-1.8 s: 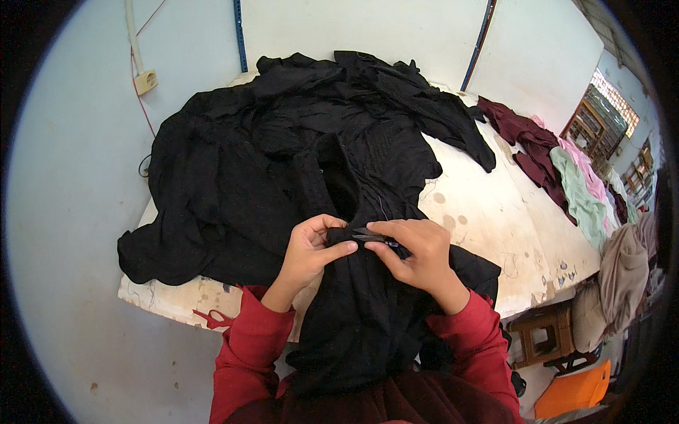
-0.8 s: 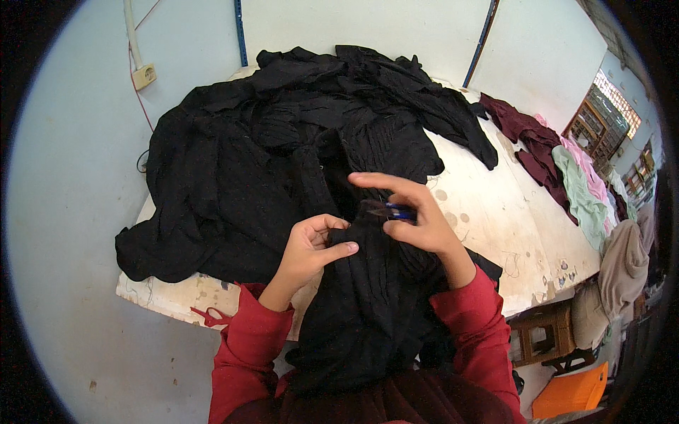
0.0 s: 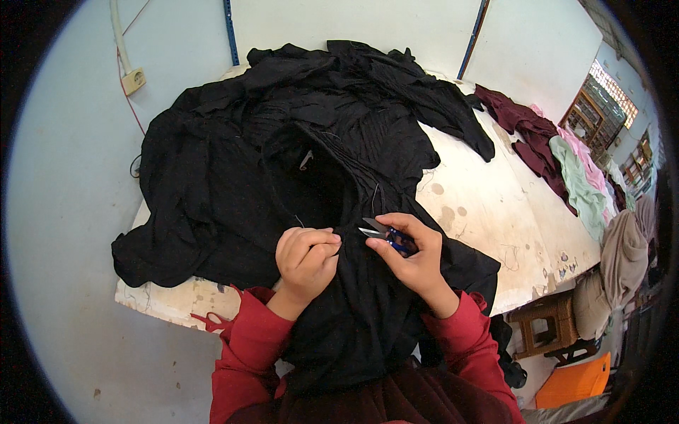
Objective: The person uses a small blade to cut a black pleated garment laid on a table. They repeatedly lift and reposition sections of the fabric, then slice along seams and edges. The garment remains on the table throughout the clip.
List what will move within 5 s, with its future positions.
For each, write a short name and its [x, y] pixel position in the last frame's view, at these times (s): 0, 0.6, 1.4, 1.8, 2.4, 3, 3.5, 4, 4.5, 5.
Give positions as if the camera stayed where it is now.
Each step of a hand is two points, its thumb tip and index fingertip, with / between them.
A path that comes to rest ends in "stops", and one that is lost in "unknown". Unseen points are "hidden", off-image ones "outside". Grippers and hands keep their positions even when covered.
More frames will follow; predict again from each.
blue thread snips: [387, 235] [382, 224] [388, 250] [374, 254] [381, 248] [372, 256] [371, 258] [365, 250] [381, 246] [383, 251]
right hand: [370, 241]/[378, 219] [373, 229]/[378, 214] [366, 259]/[372, 232] [359, 260]/[366, 239] [368, 256]/[375, 238] [356, 261]/[362, 243] [353, 263]/[358, 246] [367, 259]/[370, 242] [361, 255]/[350, 236] [376, 248]/[366, 234]

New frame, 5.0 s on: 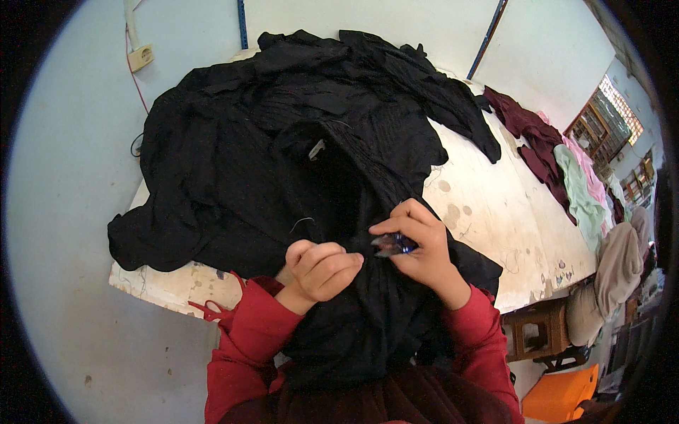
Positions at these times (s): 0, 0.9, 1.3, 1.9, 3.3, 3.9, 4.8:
black pleated garment: [371, 286] [376, 285] [374, 288] [375, 281] [385, 270] [382, 271] [379, 270]
blue thread snips: [394, 245] [404, 252] [410, 260] [422, 247] [405, 194] [414, 186] [427, 193]
left hand: [355, 252]/[353, 268] [349, 273]/[344, 283] [350, 269]/[346, 282] [313, 242]/[303, 234] [316, 169]/[332, 189] [312, 170]/[336, 178] [316, 184]/[319, 174]
right hand: [386, 241]/[378, 226] [372, 262]/[370, 245] [387, 248]/[386, 234] [397, 235]/[403, 234] [371, 199]/[371, 182] [381, 187]/[376, 191] [391, 192]/[390, 162]

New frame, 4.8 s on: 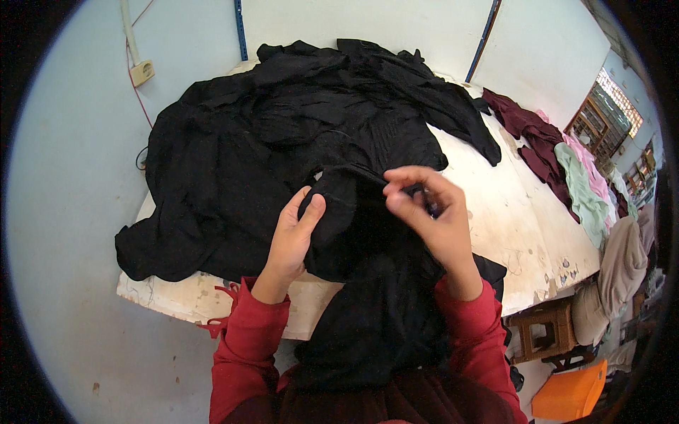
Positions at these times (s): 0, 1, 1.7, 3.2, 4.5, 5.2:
blue thread snips: [424, 199] [349, 253] [374, 210] [367, 252] [363, 219] [379, 219]
left hand: [317, 193]/[320, 183] [323, 207]/[300, 220] [320, 209]/[332, 189] [326, 212]/[324, 180] [323, 211]/[314, 189] [325, 208]/[320, 186]
right hand: [389, 200]/[387, 171] [341, 227]/[343, 221] [341, 209]/[343, 195] [352, 229]/[345, 217] [358, 225]/[366, 210] [342, 233]/[344, 193]

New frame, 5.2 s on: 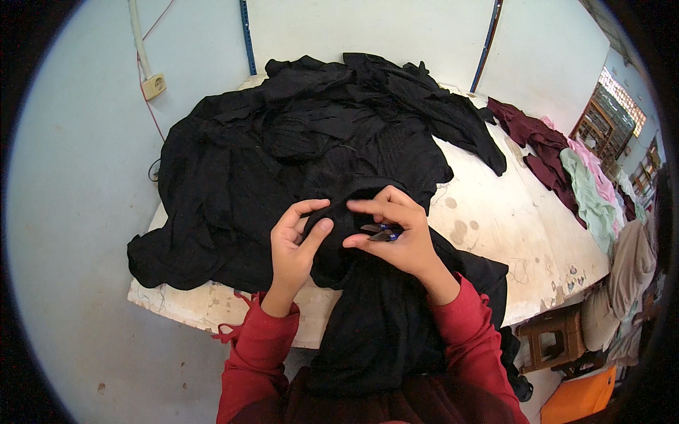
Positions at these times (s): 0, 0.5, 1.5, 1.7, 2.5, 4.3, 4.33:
black pleated garment: [380, 286] [386, 274] [396, 279] [431, 265] [374, 282] stops
blue thread snips: [383, 232] [513, 173] [435, 235] [475, 185] [461, 205] [403, 298] [403, 297]
left hand: [331, 222]/[327, 200] [309, 203]/[307, 187] [330, 269]/[332, 260] [336, 228]/[333, 217] [338, 201]/[317, 152] [368, 295]/[366, 285] [366, 285]/[363, 275]
right hand: [348, 246]/[350, 208] [494, 156]/[495, 151] [413, 233]/[408, 237] [444, 176]/[443, 175] [440, 202]/[437, 189] [385, 300]/[393, 295] [384, 299]/[392, 295]

